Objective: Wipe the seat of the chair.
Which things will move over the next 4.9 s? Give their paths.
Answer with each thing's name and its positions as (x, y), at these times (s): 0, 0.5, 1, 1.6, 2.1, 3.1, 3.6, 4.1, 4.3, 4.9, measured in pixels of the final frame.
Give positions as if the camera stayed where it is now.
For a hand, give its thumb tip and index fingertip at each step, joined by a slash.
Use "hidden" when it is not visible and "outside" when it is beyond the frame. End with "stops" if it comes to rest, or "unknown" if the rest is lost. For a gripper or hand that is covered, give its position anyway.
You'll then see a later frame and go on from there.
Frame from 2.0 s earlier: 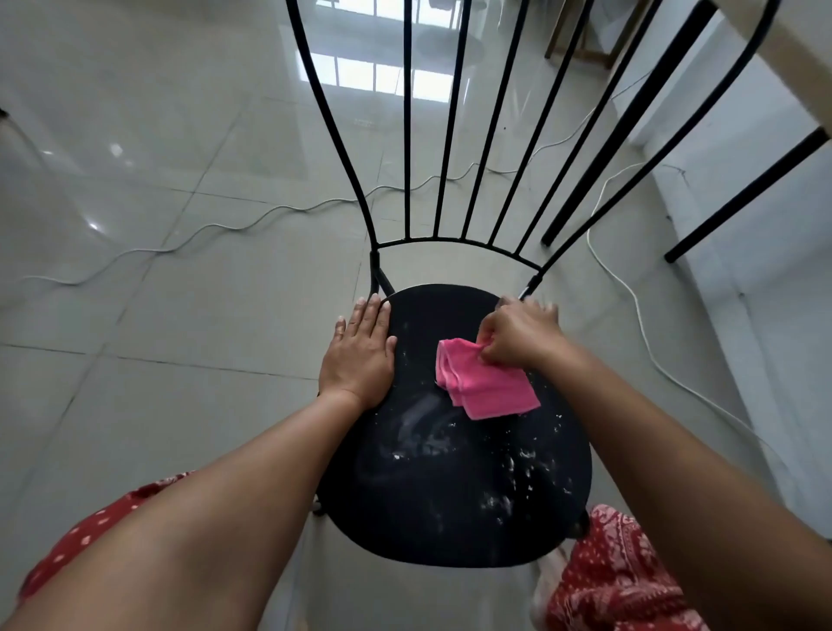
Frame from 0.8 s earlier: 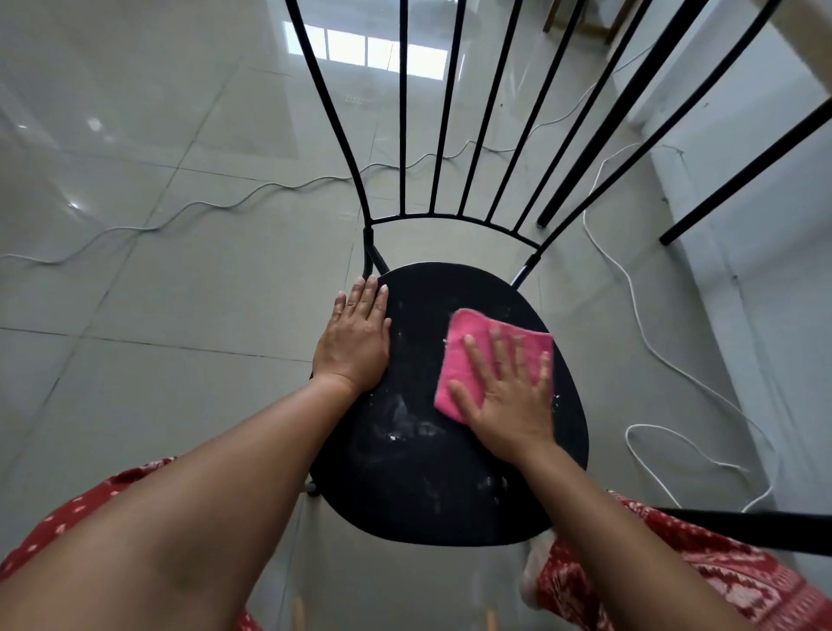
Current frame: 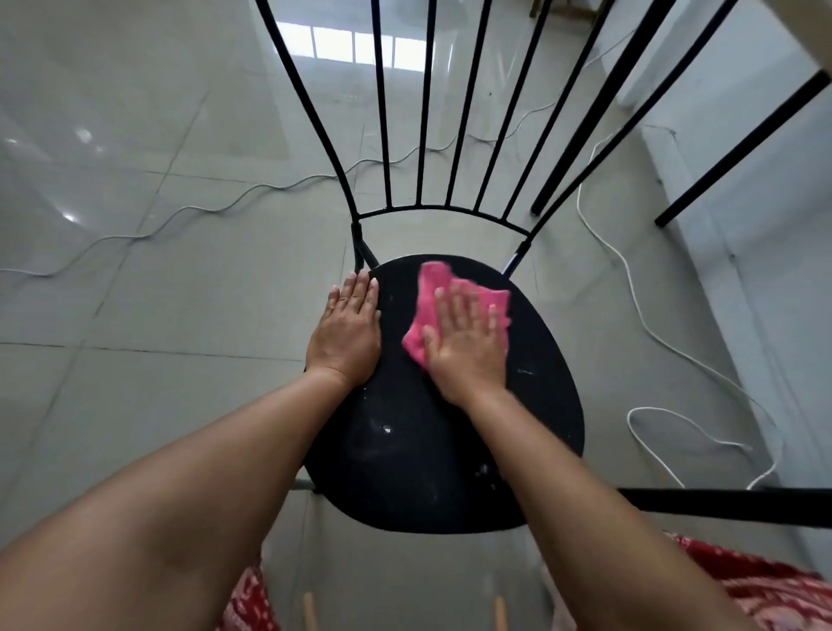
pink cloth: (456, 316) (505, 365) (501, 393) (476, 424) (443, 355) (427, 313) (428, 344) (405, 398) (416, 331) (440, 469)
left hand: (372, 308)/(367, 276) (416, 355)/(406, 316) (414, 354)/(404, 317) (411, 354)/(404, 315) (376, 348)/(357, 310) (361, 352)/(355, 308) (477, 349)/(475, 307) (453, 401)/(447, 353) (458, 338)/(457, 299) (491, 463)/(473, 411)
right hand: (430, 322)/(447, 285) (471, 372)/(489, 331) (466, 398)/(485, 354) (449, 441)/(448, 391) (416, 369)/(417, 326) (401, 324)/(406, 283) (495, 372)/(502, 337) stops

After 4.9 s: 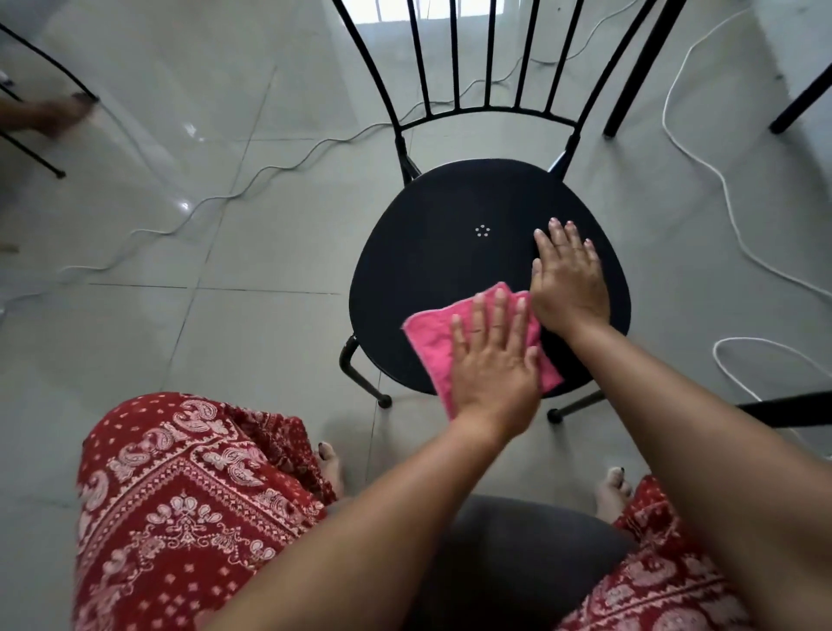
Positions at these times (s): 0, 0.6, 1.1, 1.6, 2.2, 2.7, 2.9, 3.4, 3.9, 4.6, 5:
pink cloth: (478, 349) (424, 230) (404, 240) (462, 338) (433, 332) (370, 277) (361, 309) (359, 343) (358, 341) (362, 345) (377, 265)
left hand: (527, 343)/(511, 297) (461, 220)/(444, 185) (438, 233)/(429, 195) (505, 354)/(517, 309) (479, 335)/(477, 293) (380, 265)/(359, 237) (346, 302)/(350, 296) (354, 307)/(371, 322) (353, 307)/(364, 332) (404, 347)/(384, 313) (411, 261)/(401, 229)
right hand: (539, 261)/(544, 229) (541, 260)/(544, 229) (566, 261)/(576, 224) (585, 254)/(577, 226) (570, 259)/(572, 232) (451, 281)/(479, 246) (454, 283)/(480, 248) (455, 284)/(482, 248) (455, 283)/(482, 247) (456, 283)/(483, 247) (480, 270)/(482, 242)

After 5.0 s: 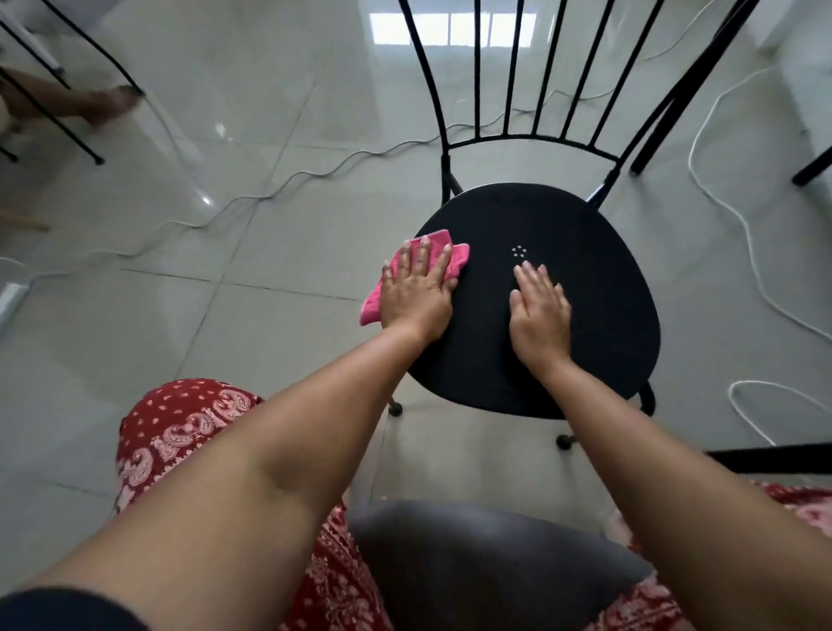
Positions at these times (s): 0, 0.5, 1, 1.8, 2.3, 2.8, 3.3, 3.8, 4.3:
pink cloth: (416, 276) (500, 352) (516, 368) (609, 320) (583, 374) (666, 375) (646, 399) (640, 396) (667, 315)
left hand: (450, 276)/(441, 244) (536, 339)/(525, 295) (451, 280)/(443, 249) (450, 278)/(443, 248) (456, 282)/(452, 248) (580, 316)/(568, 277) (582, 314)/(570, 276) (582, 315)/(569, 277) (536, 291)/(540, 263)
right hand: (518, 290)/(520, 264) (549, 286)/(539, 273) (485, 376)/(487, 331) (577, 312)/(598, 278) (547, 371)/(553, 336) (669, 367)/(629, 365) (655, 407)/(643, 383) (644, 388)/(628, 371) (691, 311)/(666, 321)

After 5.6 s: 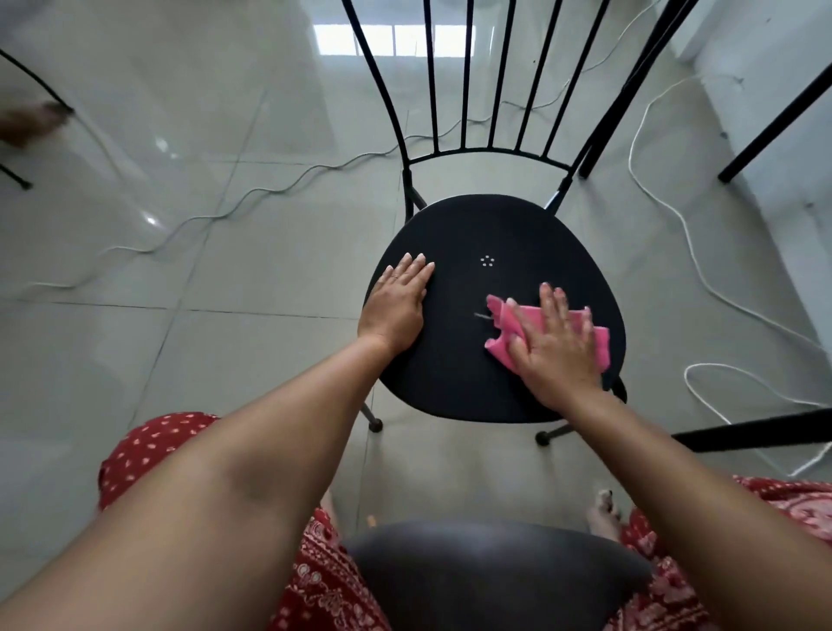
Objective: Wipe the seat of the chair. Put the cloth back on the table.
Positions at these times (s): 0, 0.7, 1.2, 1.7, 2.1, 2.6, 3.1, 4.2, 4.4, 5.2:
pink cloth: (546, 336) (530, 333) (505, 362) (521, 366) (514, 372) (535, 337) (523, 244) outside outside outside
left hand: (418, 284)/(427, 257) (440, 323)/(432, 290) (491, 321)/(476, 299) (535, 358)/(532, 329) (556, 352)/(556, 339) (551, 291)/(549, 278) (525, 164)/(523, 122) outside outside outside
right hand: (516, 336)/(513, 300) (502, 324)/(514, 287) (556, 337)/(568, 321) (559, 367)/(553, 355) (566, 343)/(561, 336) (553, 316)/(558, 326) (618, 274)/(611, 246) outside outside outside

